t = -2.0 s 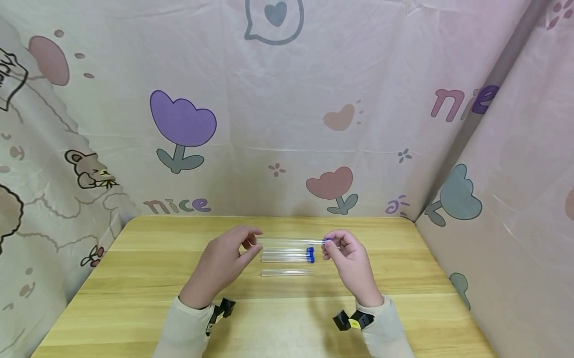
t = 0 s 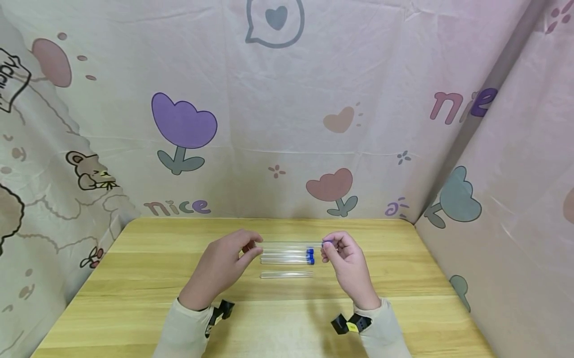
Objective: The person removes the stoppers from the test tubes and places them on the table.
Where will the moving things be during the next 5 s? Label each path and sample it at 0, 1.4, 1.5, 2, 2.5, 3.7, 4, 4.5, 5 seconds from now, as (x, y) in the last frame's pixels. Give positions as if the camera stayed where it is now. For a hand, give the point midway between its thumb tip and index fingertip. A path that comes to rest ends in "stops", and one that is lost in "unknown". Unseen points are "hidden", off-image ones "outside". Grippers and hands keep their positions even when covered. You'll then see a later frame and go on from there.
blue stopper: (326, 244) (326, 243) (326, 244) (325, 244) (325, 244) (325, 244) (326, 244) (328, 244) (338, 238)
right hand: (319, 244) (320, 244) (319, 244) (318, 244) (318, 244) (319, 245) (319, 246) (321, 245) (331, 240)

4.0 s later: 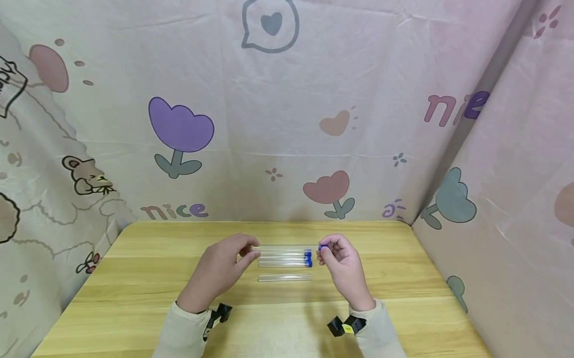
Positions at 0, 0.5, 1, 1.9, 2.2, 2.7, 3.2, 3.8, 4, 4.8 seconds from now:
clear test tube: (288, 248) (289, 247) (288, 249) (291, 263) (289, 265) (287, 271) stops
blue stopper: (323, 247) (326, 246) (335, 240) (332, 242) (330, 244) (327, 245) (328, 242) (328, 243) (340, 244) (349, 264)
left hand: (252, 254) (253, 252) (254, 254) (263, 268) (260, 267) (261, 268) (258, 270) (256, 275) stops
right hand: (316, 248) (319, 247) (328, 242) (324, 244) (322, 244) (321, 245) (320, 243) (321, 244) (332, 247) (344, 266)

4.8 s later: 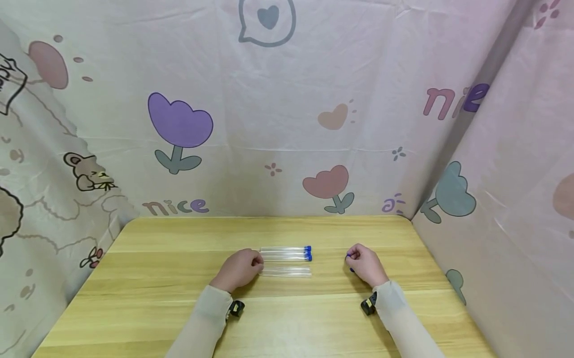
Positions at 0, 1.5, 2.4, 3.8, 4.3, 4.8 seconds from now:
clear test tube: (284, 259) (284, 259) (285, 257) (287, 243) (290, 242) (292, 241)
blue stopper: (309, 259) (309, 259) (309, 258) (316, 240) (324, 242) (327, 240)
left hand: (256, 269) (252, 245) (254, 259) (254, 250) stops
right hand: (343, 260) (324, 241) (321, 249) (319, 240) stops

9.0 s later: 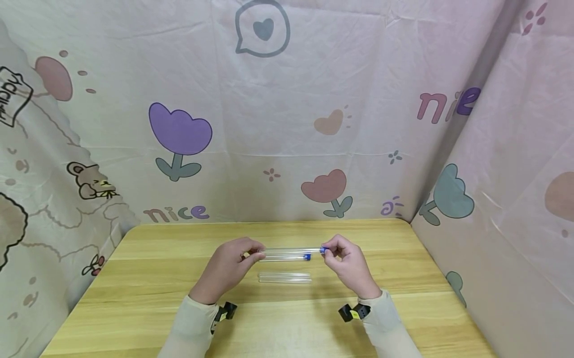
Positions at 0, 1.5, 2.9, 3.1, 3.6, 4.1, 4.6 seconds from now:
clear test tube: (292, 251) (288, 243) (286, 258) (286, 262) (285, 269) stops
blue stopper: (325, 250) (330, 243) (331, 242) (331, 242) stops
left hand: (258, 258) (254, 251) (257, 266) (258, 268) (256, 270) stops
right hand: (318, 254) (324, 248) (325, 246) (325, 246) (322, 243) (322, 244) (327, 241)

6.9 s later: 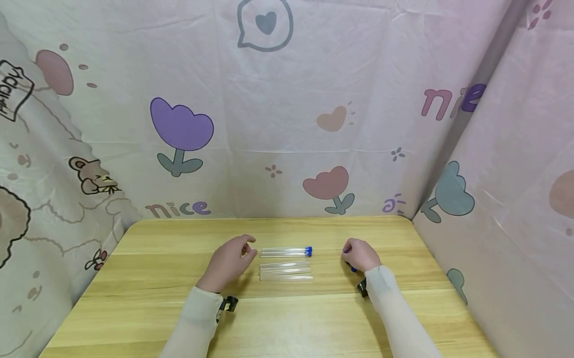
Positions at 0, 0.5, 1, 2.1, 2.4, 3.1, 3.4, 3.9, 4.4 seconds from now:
clear test tube: (284, 255) (284, 255) (284, 255) (285, 253) (284, 253) (288, 242) stops
blue stopper: (309, 254) (309, 254) (309, 254) (308, 251) (308, 252) (321, 240) stops
left hand: (249, 249) (249, 241) (249, 245) (257, 260) (256, 259) (251, 249) (253, 247) stops
right hand: (340, 257) (335, 228) (323, 237) (317, 244) (316, 245) (312, 244) (318, 243) stops

